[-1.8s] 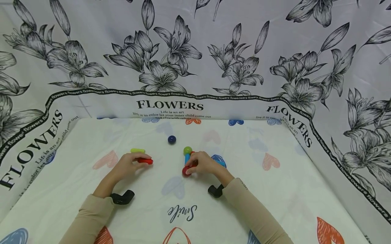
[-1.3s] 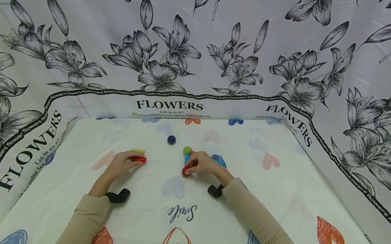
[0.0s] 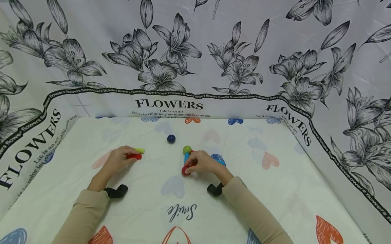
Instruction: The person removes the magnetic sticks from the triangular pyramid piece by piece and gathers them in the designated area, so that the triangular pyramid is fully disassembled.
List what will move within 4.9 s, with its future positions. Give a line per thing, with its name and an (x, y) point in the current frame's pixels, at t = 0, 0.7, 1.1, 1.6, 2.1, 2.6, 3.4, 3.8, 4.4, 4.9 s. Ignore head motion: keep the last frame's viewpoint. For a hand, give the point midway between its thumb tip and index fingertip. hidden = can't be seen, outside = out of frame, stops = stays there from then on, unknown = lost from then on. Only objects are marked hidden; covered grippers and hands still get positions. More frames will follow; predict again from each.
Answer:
green magnetic ball: (187, 150) (186, 151) (184, 154) (182, 159) stops
blue magnetic stick: (186, 159) (186, 160) (185, 162) (185, 168) stops
red magnetic ball: (186, 171) (187, 172) (187, 175) (190, 180) stops
red magnetic stick: (192, 153) (192, 153) (190, 155) (189, 160) (189, 160) (190, 159) (190, 159) (190, 160) (192, 156) (195, 159)
left hand: (132, 158) (134, 157) (142, 160) (159, 165) (170, 162) (176, 158) stops
right hand: (180, 170) (181, 172) (181, 175) (183, 179) (184, 167) (185, 160) (183, 161) (183, 161) (186, 156) (188, 154)

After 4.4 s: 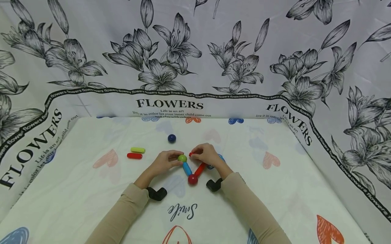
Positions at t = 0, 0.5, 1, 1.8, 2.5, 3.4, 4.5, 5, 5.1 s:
green magnetic ball: (183, 159) (182, 159) (182, 158) (182, 157) (182, 157) (170, 150) (161, 139) stops
left hand: (179, 159) (179, 159) (178, 159) (178, 158) (178, 157) (164, 150) (156, 138) stops
right hand: (187, 156) (188, 153) (183, 160) (180, 165) stops

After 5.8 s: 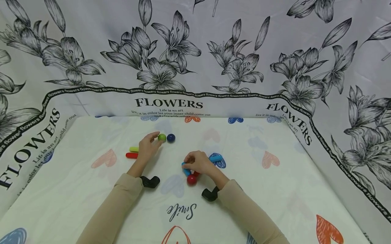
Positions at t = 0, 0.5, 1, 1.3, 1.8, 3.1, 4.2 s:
blue magnetic stick: (186, 169) (185, 169) (185, 169) (186, 169) (186, 170) (177, 171) (161, 166)
left hand: (155, 136) (156, 140) (172, 154) (180, 166) (185, 173) (178, 175) (161, 170)
right hand: (178, 166) (181, 168) (182, 175) (184, 179) (186, 180) (186, 180) (183, 179)

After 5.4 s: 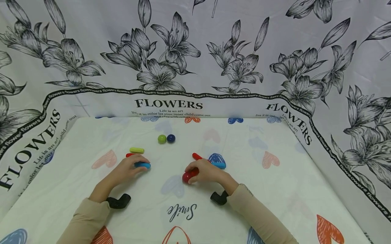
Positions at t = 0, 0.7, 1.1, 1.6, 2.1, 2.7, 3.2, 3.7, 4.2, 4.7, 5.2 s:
blue magnetic stick: (142, 165) (133, 163) stops
red magnetic ball: (187, 178) (186, 177) (186, 177) (185, 177) (186, 177) (186, 177) (183, 176) (182, 174) (181, 174) (182, 175) (178, 175)
left hand: (143, 168) (133, 165) (131, 165) (130, 165) (142, 167) (169, 175) (180, 178) (179, 178) (180, 178) (180, 177) (176, 177)

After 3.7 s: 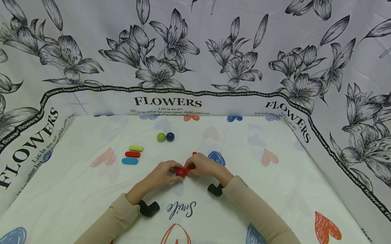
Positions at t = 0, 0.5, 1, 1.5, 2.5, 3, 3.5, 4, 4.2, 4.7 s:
red magnetic ball: (181, 172) (181, 172) (181, 172) (177, 173) (164, 157) (157, 147) (152, 140) stops
red magnetic stick: (195, 153) (195, 153) (195, 153) (195, 153) (197, 158) (196, 158) (191, 160) stops
left hand: (179, 176) (179, 175) (179, 175) (175, 175) (161, 159) (153, 148) (148, 139) (146, 135) stops
right hand: (181, 173) (182, 173) (181, 173) (182, 173) (196, 165) (197, 166) (193, 169) stops

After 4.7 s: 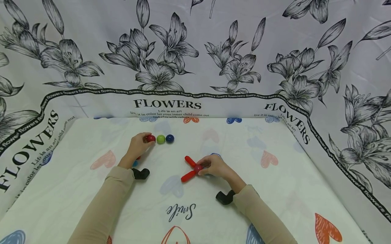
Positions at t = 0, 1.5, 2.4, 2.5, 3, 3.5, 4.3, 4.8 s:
red magnetic stick: (191, 162) (182, 169) (181, 170) (181, 170) (181, 169) (180, 170) (170, 172) (157, 170)
red magnetic stick: (189, 176) (184, 184) stops
purple magnetic ball: (199, 169) (192, 174) stops
left hand: (147, 138) (163, 153) (180, 174) (180, 173) (180, 173) (180, 174) (169, 175) (157, 173)
right hand: (193, 171) (186, 176) stops

